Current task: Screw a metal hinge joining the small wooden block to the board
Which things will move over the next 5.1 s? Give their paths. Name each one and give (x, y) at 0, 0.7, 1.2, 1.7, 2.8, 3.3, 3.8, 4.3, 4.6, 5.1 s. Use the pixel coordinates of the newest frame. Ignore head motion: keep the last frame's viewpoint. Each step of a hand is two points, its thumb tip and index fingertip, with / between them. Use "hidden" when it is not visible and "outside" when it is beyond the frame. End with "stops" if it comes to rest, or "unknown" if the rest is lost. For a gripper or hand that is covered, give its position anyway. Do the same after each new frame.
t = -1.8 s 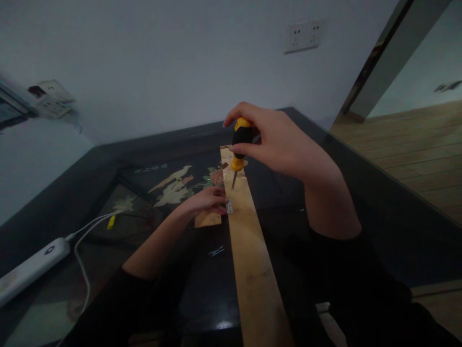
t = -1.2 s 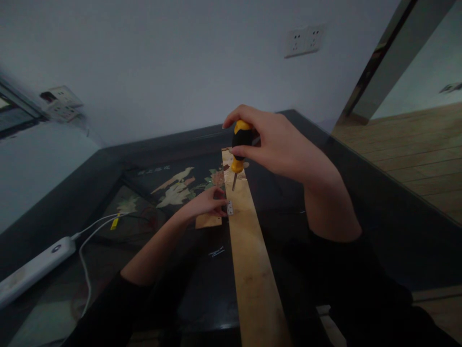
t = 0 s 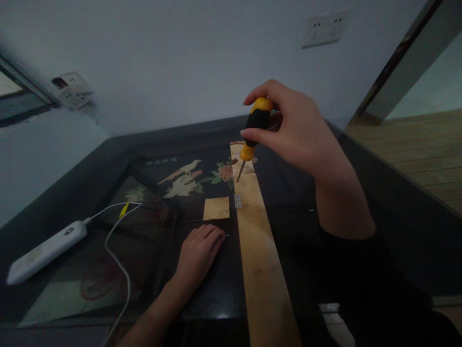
yellow and black screwdriver: (250, 143) (267, 135) (292, 167) (287, 171) (287, 170) (289, 170) (292, 172) (288, 175) (286, 174) (242, 168)
silver screw: (224, 236) (223, 227) (235, 203) (235, 203) (232, 202) (237, 199) stops
left hand: (220, 237)/(223, 238) (221, 228)/(225, 228) (229, 205)/(235, 205) (230, 206)/(237, 204) (232, 202)/(234, 204) (237, 200)/(239, 199) stops
right hand: (243, 132)/(240, 108) (272, 124)/(285, 105) (308, 159)/(311, 162) (301, 161)/(304, 163) (302, 161)/(305, 162) (304, 159)/(308, 160) (306, 158)/(313, 155) (300, 163)/(309, 158) (299, 165)/(307, 157) (240, 170)/(241, 150)

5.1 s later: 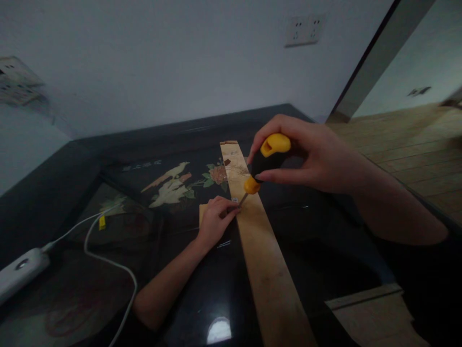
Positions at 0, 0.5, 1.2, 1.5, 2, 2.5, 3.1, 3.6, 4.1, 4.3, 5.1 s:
yellow and black screwdriver: (257, 175) (251, 181) (248, 174) (247, 170) (244, 166) (243, 170) (242, 168) (243, 170) stops
left hand: (239, 208)/(239, 207) (239, 210)/(240, 208) (238, 211)/(240, 209) (237, 212)/(240, 208) (261, 162)/(234, 116) (255, 167)/(260, 123) (259, 172)/(258, 130) (250, 173)/(263, 129) (251, 169)/(265, 134) (258, 168)/(261, 139) (253, 164)/(256, 141)
right hand: (256, 178)/(253, 155) (244, 171)/(234, 146) (249, 171)/(236, 157) (227, 141)/(248, 143) (220, 129)/(237, 117) (250, 211)/(249, 199) (230, 235)/(233, 203) (235, 229)/(234, 203) stops

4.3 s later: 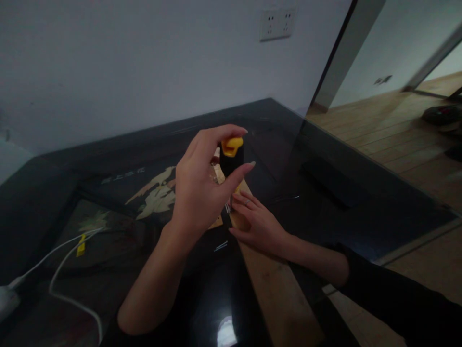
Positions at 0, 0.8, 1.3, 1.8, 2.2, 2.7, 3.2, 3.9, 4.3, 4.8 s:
left hand: (245, 165)/(245, 133) (240, 160)/(240, 136) (246, 164)/(243, 138) (247, 162)/(246, 141) (252, 164)/(242, 142) (247, 164)/(254, 141) (250, 164)/(246, 141) (255, 173)/(253, 148) (245, 170)/(253, 146) (245, 171)/(251, 145)

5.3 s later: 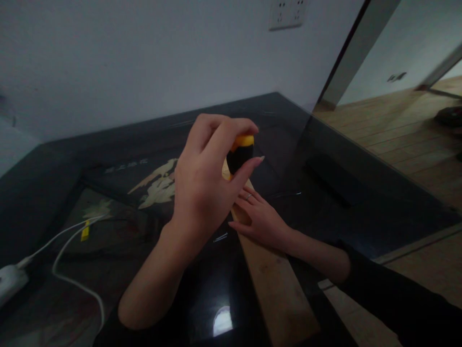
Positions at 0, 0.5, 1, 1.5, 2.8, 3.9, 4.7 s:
left hand: (249, 157)/(258, 137) (249, 161)/(262, 146) (252, 157)/(251, 134) (250, 158)/(254, 136) (243, 157)/(250, 133) (242, 153)/(246, 126) (242, 159)/(248, 121)
right hand: (229, 224)/(228, 195) (229, 224)/(228, 197) (229, 224)/(228, 196) (229, 224)/(228, 196) (229, 225)/(229, 196) (230, 225)/(228, 196) (242, 214)/(232, 208)

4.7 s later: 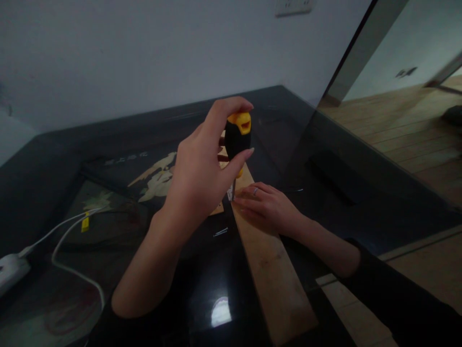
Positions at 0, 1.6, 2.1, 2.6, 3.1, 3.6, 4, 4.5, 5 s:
yellow and black screwdriver: (237, 152) (293, 205) (275, 202) (270, 174) (269, 179) stops
left hand: (245, 151)/(254, 109) (309, 217)/(347, 216) (269, 226)/(296, 219) (214, 186)/(218, 185) (226, 186)/(225, 188) (226, 186)/(224, 189) (226, 186)/(223, 190) (225, 186)/(222, 191) (206, 188)/(203, 188)

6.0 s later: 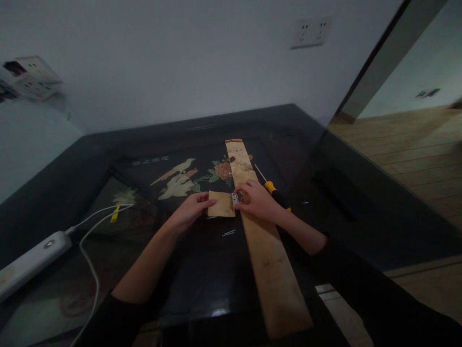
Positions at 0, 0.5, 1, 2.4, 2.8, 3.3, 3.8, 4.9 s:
silver screw: (229, 231) (229, 231) (229, 231) (229, 231) (238, 204) (237, 186) (234, 189) (233, 195)
right hand: (234, 205)/(235, 195) (234, 206)/(235, 194) (235, 205)/(234, 190) (227, 224)/(226, 226) (235, 205)/(235, 205) (236, 189)/(236, 187) (235, 184)/(230, 187) (234, 190)/(230, 193)

